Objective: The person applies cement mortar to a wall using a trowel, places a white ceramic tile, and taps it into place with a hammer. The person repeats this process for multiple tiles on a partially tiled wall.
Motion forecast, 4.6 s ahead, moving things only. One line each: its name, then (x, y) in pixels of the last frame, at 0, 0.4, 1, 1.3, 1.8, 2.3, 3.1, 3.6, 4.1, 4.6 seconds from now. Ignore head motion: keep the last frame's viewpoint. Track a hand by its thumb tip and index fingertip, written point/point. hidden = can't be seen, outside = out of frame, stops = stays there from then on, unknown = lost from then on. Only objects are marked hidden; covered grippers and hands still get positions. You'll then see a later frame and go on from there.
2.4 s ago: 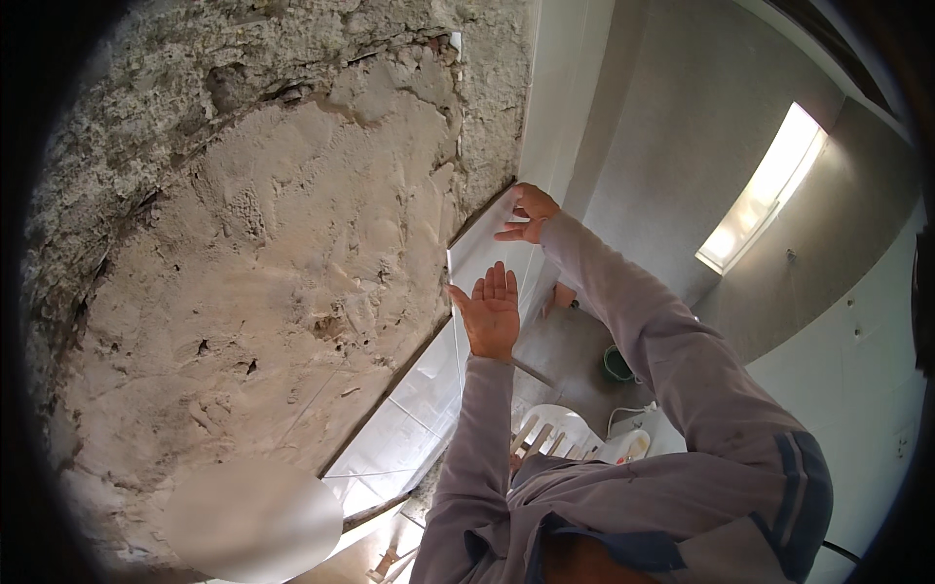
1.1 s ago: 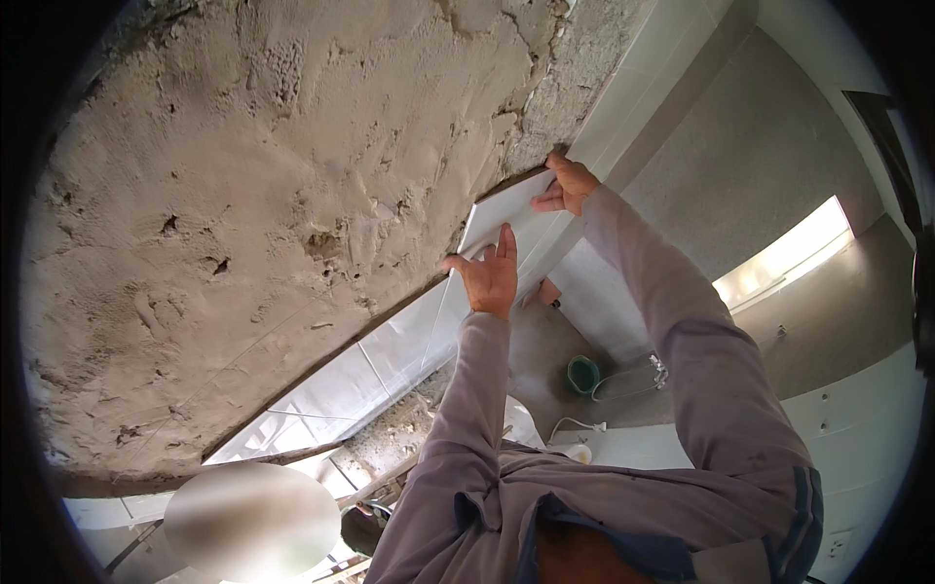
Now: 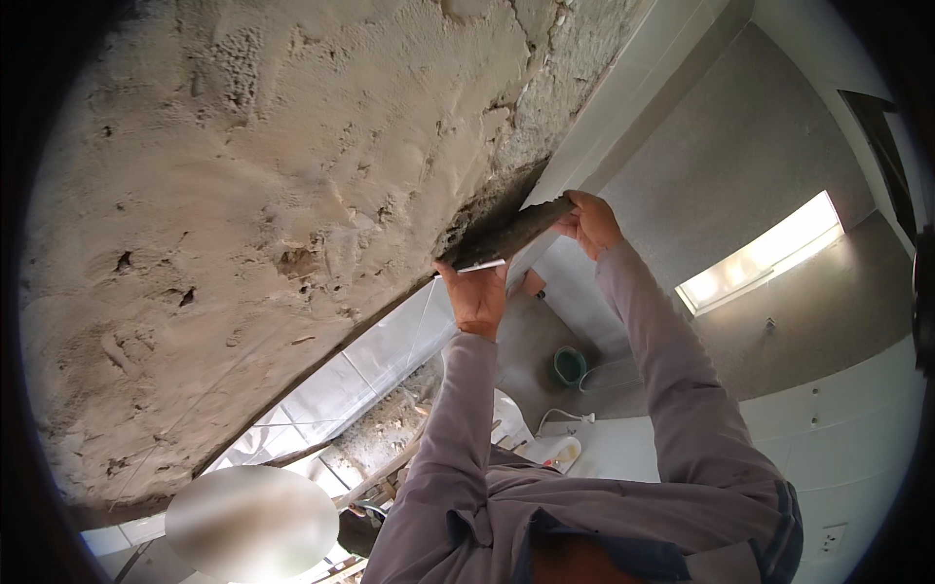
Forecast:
white ceramic tile with terracotta back: (507, 238) (514, 278) (426, 434) (397, 512) (420, 559) (418, 555) (422, 557) (417, 557) stops
small putty knife with green handle: hidden hidden hidden hidden (367, 529) (384, 524) (383, 544) (330, 541) (338, 542) (338, 542)
left hand: (431, 260)/(467, 228) (438, 286)/(482, 264) (415, 470)/(419, 448) (412, 543)/(406, 525) (437, 560)/(434, 556) (430, 553)/(428, 555) (430, 556)/(429, 558) (429, 558)/(425, 556) stops
right hand: (570, 192)/(556, 198) (598, 252)/(581, 242) (493, 383)/(470, 376) (399, 453)/(388, 455) (372, 506)/(372, 504) (386, 515)/(383, 512) (374, 530)/(369, 525) (333, 530)/(322, 526) (370, 526)/(363, 517) (375, 514)/(361, 520)

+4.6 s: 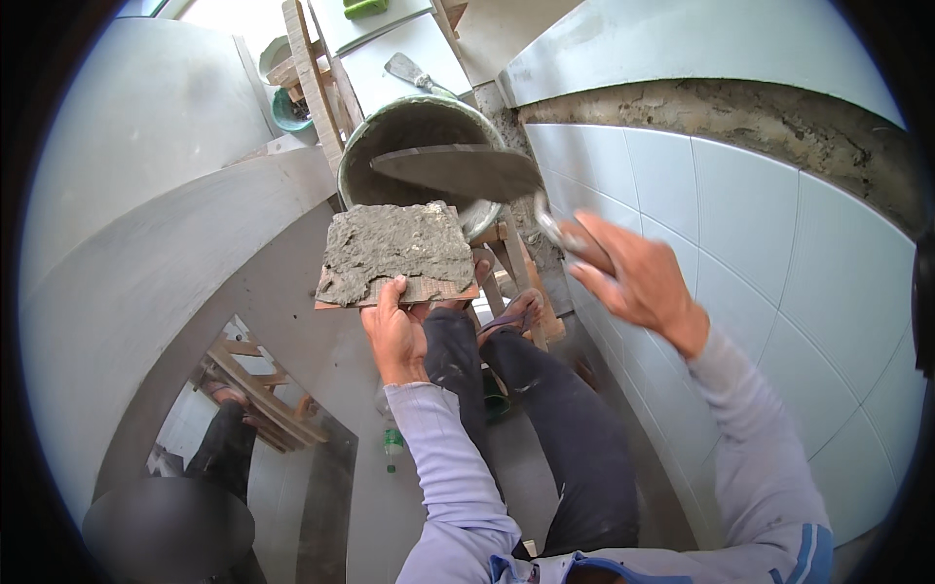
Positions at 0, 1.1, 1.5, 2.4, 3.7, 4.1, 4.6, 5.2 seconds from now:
white ceramic tile with terracotta back: (397, 254) (394, 247) (404, 251) (410, 272) (413, 264) (427, 266) (434, 258) (414, 261)
pointed trowel with wooden handle: (511, 182) (528, 262) (472, 176) (490, 240) (523, 277) (498, 230) (485, 277) (485, 197)
left hand: (397, 278)/(402, 276) (405, 269)/(408, 262) (407, 271)/(414, 264) (402, 284)/(414, 274) (422, 291)/(418, 265) (430, 292)/(433, 270) (439, 288)/(436, 268) (407, 293)/(412, 279)
right hand: (586, 264)/(581, 224) (597, 316)/(577, 278) (515, 229)/(500, 198) (564, 300)/(535, 265) (604, 359)/(580, 307) (558, 294)/(539, 251) (563, 339)/(539, 289) (556, 266)/(538, 234)

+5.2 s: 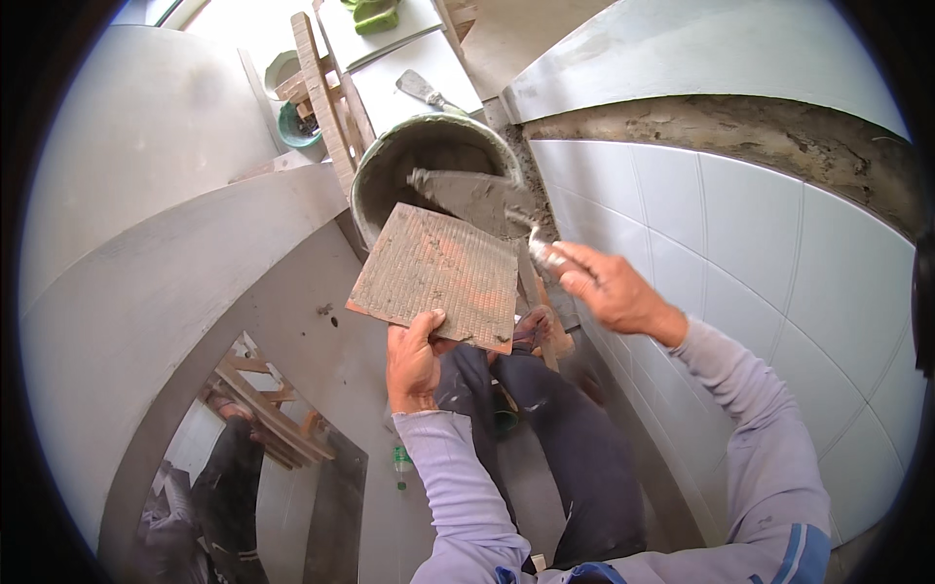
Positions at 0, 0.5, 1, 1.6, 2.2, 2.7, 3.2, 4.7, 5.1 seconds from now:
white ceramic tile with terracotta back: (440, 276) (406, 270) (396, 272) (345, 275) (370, 72) (383, 65) (369, 71) stops
pointed trowel with wooden handle: (504, 213) (538, 278) (567, 295) (516, 250) (558, 334) (571, 319) (588, 338) (763, 569) (783, 556)
left hand: (433, 308)/(435, 294) (382, 308)/(389, 291) (387, 300)/(391, 287) (325, 335)/(326, 310) (368, 81)/(371, 74) (411, 99)/(393, 103) (434, 61)/(423, 60) unknown
right hand: (576, 279)/(558, 249) (629, 280)/(600, 293) (637, 370)/(625, 328) (565, 331)/(554, 303) (552, 410)/(555, 401) (562, 400)/(564, 389) (580, 407)/(574, 396) (768, 577)/(764, 572) (801, 555)/(799, 545)

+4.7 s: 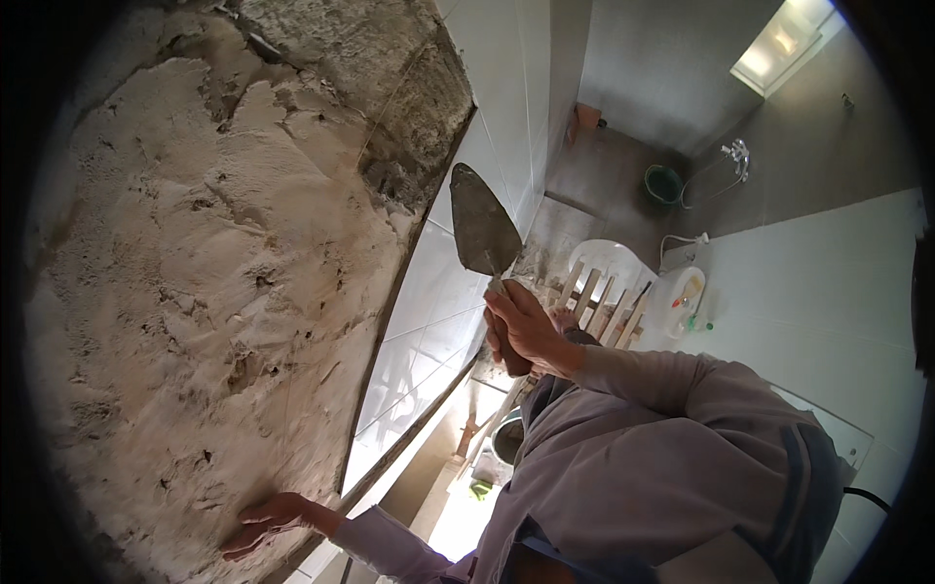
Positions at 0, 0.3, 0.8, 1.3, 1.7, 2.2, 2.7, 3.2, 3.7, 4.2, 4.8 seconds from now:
pointed trowel with wooden handle: (491, 251) (457, 254) (420, 266) (403, 278) (385, 286) (447, 318) (498, 372) (501, 454) (519, 429) (533, 413) (515, 390)
left hand: (239, 517)/(220, 547) (227, 530)/(207, 555) (228, 524)/(204, 543) (234, 527)/(205, 546) (234, 524)/(205, 540) (234, 524)/(205, 539) (232, 507)/(197, 530) (560, 466)/(556, 463) (613, 375)/(592, 388) (616, 379)/(594, 389) (618, 384)/(597, 390)
right hand: (486, 294)/(491, 307) (433, 293)/(437, 298) (385, 298)/(393, 301) (366, 318)/(380, 317) (352, 332)/(368, 330) (467, 350)/(452, 358) (552, 388)/(545, 384) (524, 446)/(521, 438) (537, 415)/(530, 414) (540, 396)/(534, 398) (538, 376)/(529, 372)

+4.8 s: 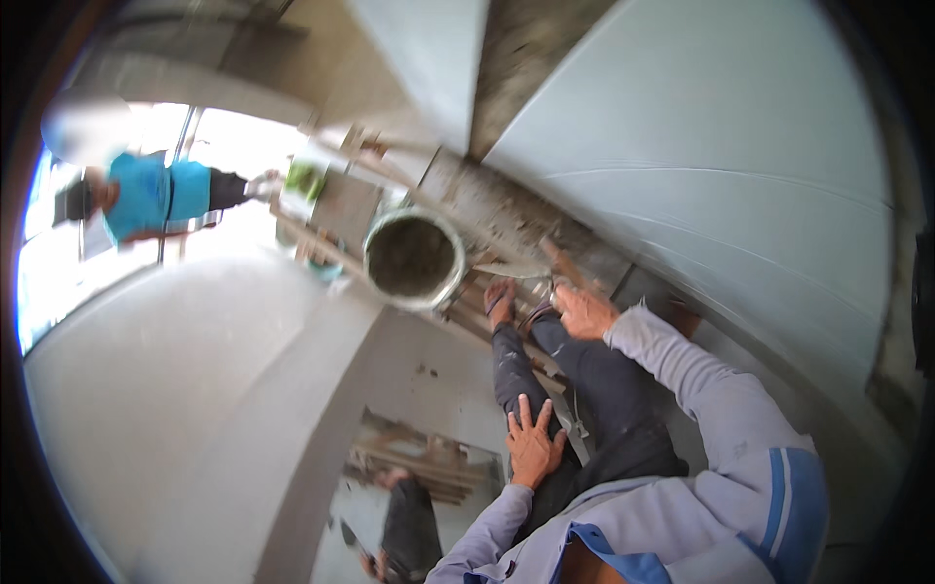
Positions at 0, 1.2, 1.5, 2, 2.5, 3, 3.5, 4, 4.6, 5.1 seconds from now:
pointed trowel with wooden handle: (532, 273) hidden (896, 405) (900, 424) hidden (839, 550) (848, 459) (866, 436) (857, 501) hidden
right hand: (564, 316)/(564, 300) (886, 464)/(886, 442) (891, 405)/(884, 394) (896, 426)/(892, 414) unknown

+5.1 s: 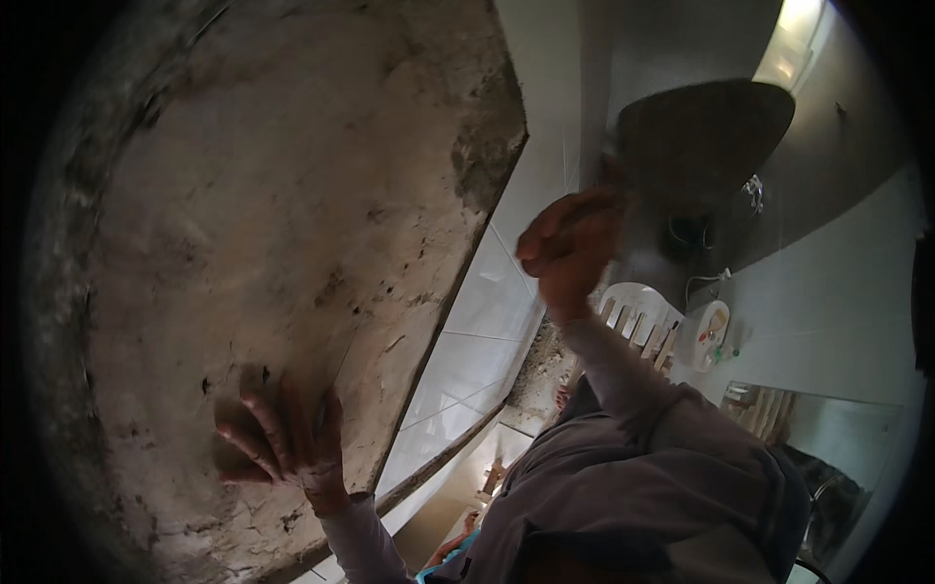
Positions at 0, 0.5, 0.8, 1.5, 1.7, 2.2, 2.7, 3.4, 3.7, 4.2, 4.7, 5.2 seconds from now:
pointed trowel with wooden handle: (665, 158) (489, 169) (655, 170) (567, 145) (490, 175) (506, 140) (585, 115) (494, 162) (470, 169) (496, 155) (593, 161) (481, 164)
left hand: (327, 389)/(283, 376) (326, 386)/(275, 370) (318, 396)/(267, 381) stops
right hand: (568, 214)/(553, 208) (497, 227)/(504, 226) (564, 205)/(546, 206) (520, 212)/(525, 217) (489, 231)/(495, 232) (498, 207)/(499, 213) (525, 195)/(529, 197) (492, 223)/(496, 226) (469, 227)/(479, 229) (484, 224)/(485, 225) (509, 214)/(510, 213) (473, 226)/(478, 222)

